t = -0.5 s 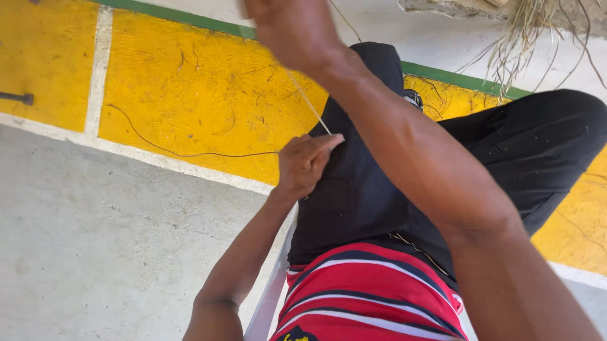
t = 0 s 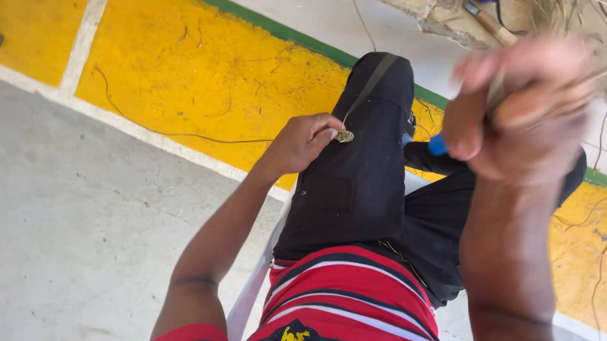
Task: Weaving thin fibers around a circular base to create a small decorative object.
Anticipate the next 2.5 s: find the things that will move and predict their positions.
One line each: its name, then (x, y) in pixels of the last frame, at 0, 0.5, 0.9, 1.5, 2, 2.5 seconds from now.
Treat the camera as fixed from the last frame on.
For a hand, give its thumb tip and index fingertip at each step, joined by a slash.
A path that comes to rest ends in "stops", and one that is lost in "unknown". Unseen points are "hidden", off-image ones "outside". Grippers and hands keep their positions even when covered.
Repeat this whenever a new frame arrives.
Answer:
small round woven base: (345, 136) (346, 142) (346, 143) (346, 143) (363, 150) (354, 165)
pale thin fiber strand: (372, 81) (388, 75) (388, 79) (389, 89) (346, 107) (351, 110)
blue-handled weaving awl: (442, 143) (388, 152) (383, 150) (372, 154) (404, 132) (401, 103)
dark thin fiber strand: (171, 134) (174, 124) (173, 126) (176, 116) (171, 135) (178, 115)
left hand: (333, 133)/(340, 128) (336, 133)/(345, 134) (336, 132)/(345, 135) (341, 135)/(348, 136) (345, 140)/(359, 138) (339, 153)/(354, 156)
right hand: (443, 95)/(434, 91) (358, 147)/(356, 142) (356, 146)/(353, 139) (353, 147)/(351, 140) (375, 133)/(368, 124) (383, 99)/(386, 90)

